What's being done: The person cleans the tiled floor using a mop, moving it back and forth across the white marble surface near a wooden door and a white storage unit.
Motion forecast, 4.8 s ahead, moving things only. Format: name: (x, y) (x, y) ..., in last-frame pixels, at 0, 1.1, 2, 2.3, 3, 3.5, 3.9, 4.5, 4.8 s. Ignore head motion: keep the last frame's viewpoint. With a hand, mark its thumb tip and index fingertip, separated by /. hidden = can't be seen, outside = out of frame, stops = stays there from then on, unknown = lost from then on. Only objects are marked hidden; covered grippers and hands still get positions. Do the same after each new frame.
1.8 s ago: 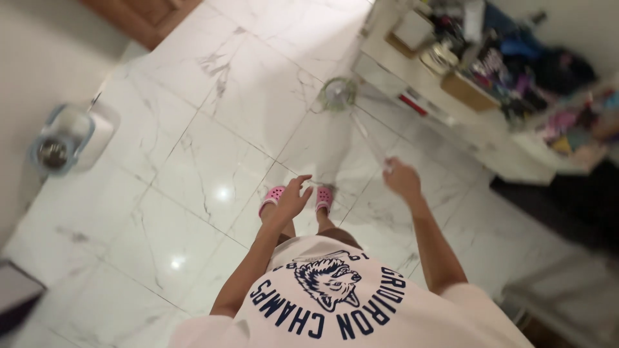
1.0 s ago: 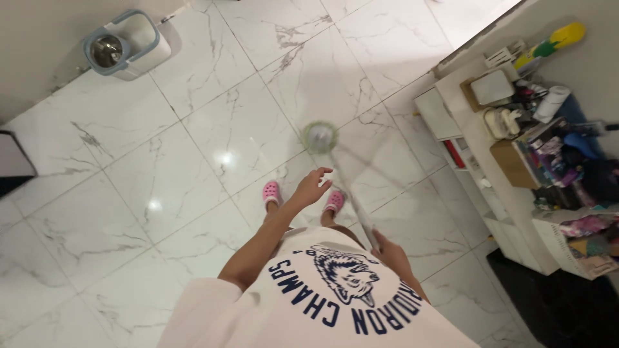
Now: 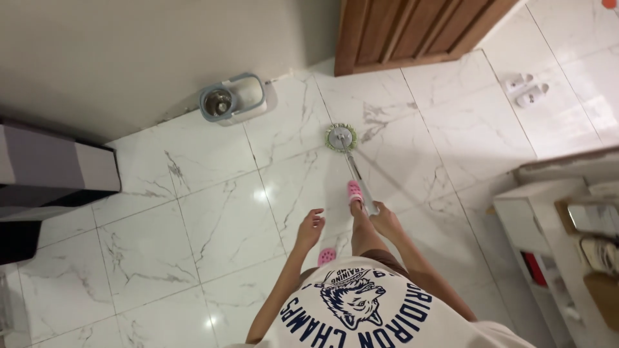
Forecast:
spin mop with round green head: (350, 162) (339, 69) (330, 29) (351, 38) (367, 80) (421, 52) (434, 93) (501, 35) (506, 32)
left hand: (324, 219)/(322, 210) (327, 83)/(326, 76) (360, 64)/(366, 62) (388, 77)/(399, 73) (367, 127)/(373, 134) (404, 91)/(407, 90) (398, 136)/(405, 137) (463, 78)/(483, 74) (481, 71)/(491, 72)
right hand: (370, 213)/(375, 197) (364, 114)/(366, 101) (361, 64)/(359, 58) (395, 65)/(393, 58) (361, 128)/(375, 127) (389, 89)/(405, 89) (402, 122)/(415, 133) (471, 73)/(483, 75) (494, 54)/(498, 61)

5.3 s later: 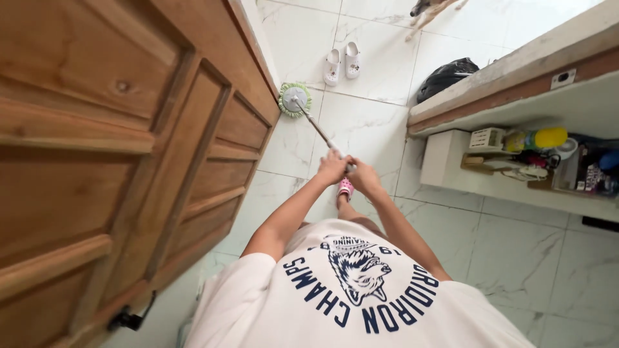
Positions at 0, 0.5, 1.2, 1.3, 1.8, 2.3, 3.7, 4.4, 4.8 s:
spin mop with round green head: (315, 126) (333, 124) (385, 153) (376, 135) (397, 151) (418, 129) (420, 217) (397, 251) (383, 320)
left hand: (346, 172)/(351, 159) (359, 159)/(362, 149) (404, 209)/(417, 201) (399, 192)/(406, 182) (391, 190)/(399, 177) (385, 180)/(388, 169) (393, 257)/(387, 242) (381, 307)/(375, 290) (369, 330)/(364, 312)
right hand: (347, 172)/(351, 161) (367, 166)/(369, 159) (424, 210)/(428, 205) (411, 189)/(414, 183) (424, 228)/(429, 219) (420, 201)/(425, 194) (442, 287)/(444, 272) (438, 330)/(440, 312) outside

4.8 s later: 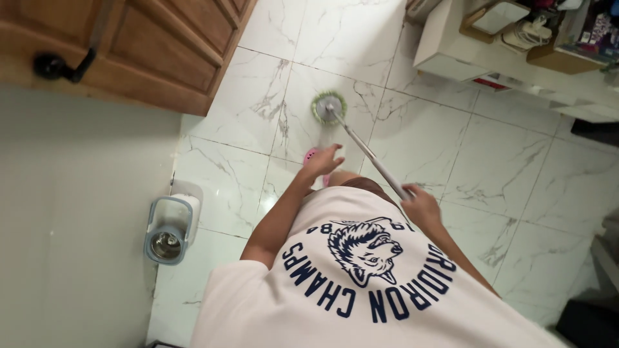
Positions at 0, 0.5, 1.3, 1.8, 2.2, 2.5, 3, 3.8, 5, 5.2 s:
spin mop with round green head: (358, 141) (330, 100) (276, 156) (273, 227) (208, 223) (200, 215) (225, 225) (252, 234) (190, 255) (212, 260)
left hand: (342, 159)/(340, 146) (338, 211)/(332, 199) (313, 226)/(307, 213) (280, 252)/(275, 239) (239, 246)/(229, 235) (203, 227)/(192, 219) (242, 224)/(227, 219) (252, 228)/(233, 223) (238, 271)/(225, 265) (244, 269)/(232, 262)
right hand: (405, 202)/(404, 187) (359, 152)/(356, 141) (320, 195)/(314, 181) (328, 253)/(323, 239) (261, 238)/(256, 222) (251, 225)/(244, 210) (267, 231)/(262, 221) (305, 240)/(300, 228) (244, 263)/(240, 244) (287, 268)/(274, 253)

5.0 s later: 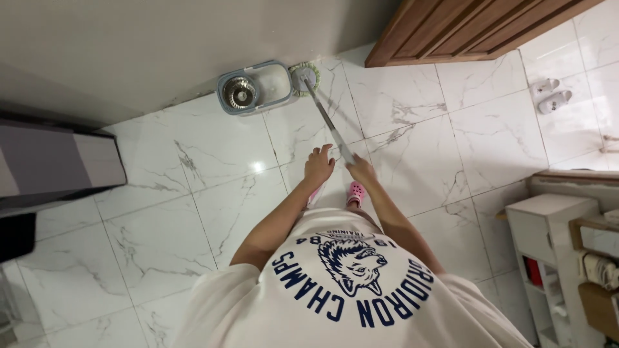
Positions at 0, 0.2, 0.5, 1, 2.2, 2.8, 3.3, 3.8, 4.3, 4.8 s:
spin mop with round green head: (322, 110) (331, 132) (344, 166) (350, 177) (325, 203) (298, 186) (335, 218) (368, 136) (369, 127) (374, 149)
left hand: (332, 161)/(329, 146) (335, 165)/(333, 151) (342, 172)/(340, 161) (341, 226)/(338, 216) (321, 234)/(321, 223) (310, 235)/(311, 225) (329, 236)/(333, 227) (349, 197)/(350, 187) (274, 228)/(263, 236) (373, 131)/(369, 125)
right hand: (345, 162)/(353, 148) (372, 201)/(376, 182) (384, 223)/(388, 214) (377, 225)/(380, 209) (367, 260)/(368, 258) (348, 241)/(348, 236) (355, 279)/(353, 264) (384, 186)/(385, 178) (375, 178)/(374, 169) (389, 200)/(387, 203)

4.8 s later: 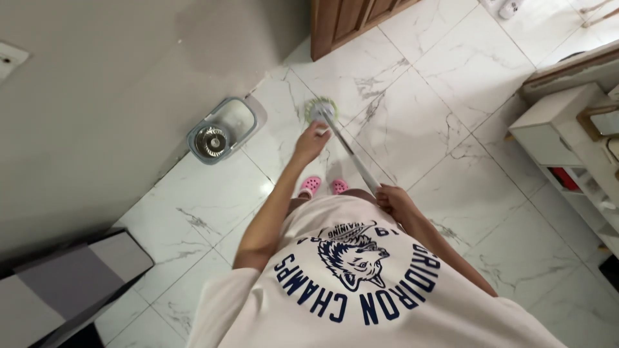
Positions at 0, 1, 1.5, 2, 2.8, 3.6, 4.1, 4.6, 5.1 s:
spin mop with round green head: (343, 143) (381, 188) (450, 141) (449, 239) (489, 179) (582, 107) (599, 148) (605, 119) (590, 149)
left hand: (330, 132)/(325, 128) (375, 181)/(375, 168) (416, 202)/(416, 188) (462, 236)/(462, 225) (537, 199)/(539, 193) (578, 155)/(576, 148) (598, 161)/(590, 155) (601, 162)/(593, 156) (613, 162)/(607, 155)
right hand: (378, 185)/(379, 188) (379, 256)/(381, 249) (454, 197)/(455, 191) (431, 290)/(432, 280) (482, 246)/(481, 241) (579, 157)/(586, 153) (580, 181)/(586, 188) (566, 159)/(569, 155) (585, 207)/(575, 200)

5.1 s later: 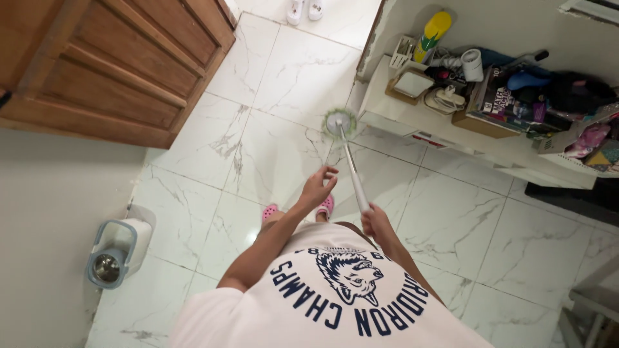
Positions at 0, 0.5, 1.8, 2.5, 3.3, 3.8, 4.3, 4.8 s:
spin mop with round green head: (348, 156) (341, 79) (296, 30) outside (254, 19) (281, 50) (238, 62) (269, 116)
left hand: (335, 179)/(335, 172) (320, 163)/(319, 157) (294, 70)/(290, 67) (288, 69)/(285, 68) (276, 78)/(274, 76) (292, 85)/(288, 83) (273, 101)/(270, 98) (289, 111)/(288, 107)
right hand: (365, 213)/(362, 205) (350, 121)/(346, 123) (333, 72)/(328, 72) (276, 35)/(278, 34) (288, 53)/(292, 58) (345, 80)/(342, 84) (284, 90)/(289, 96) (342, 131)/(338, 132)

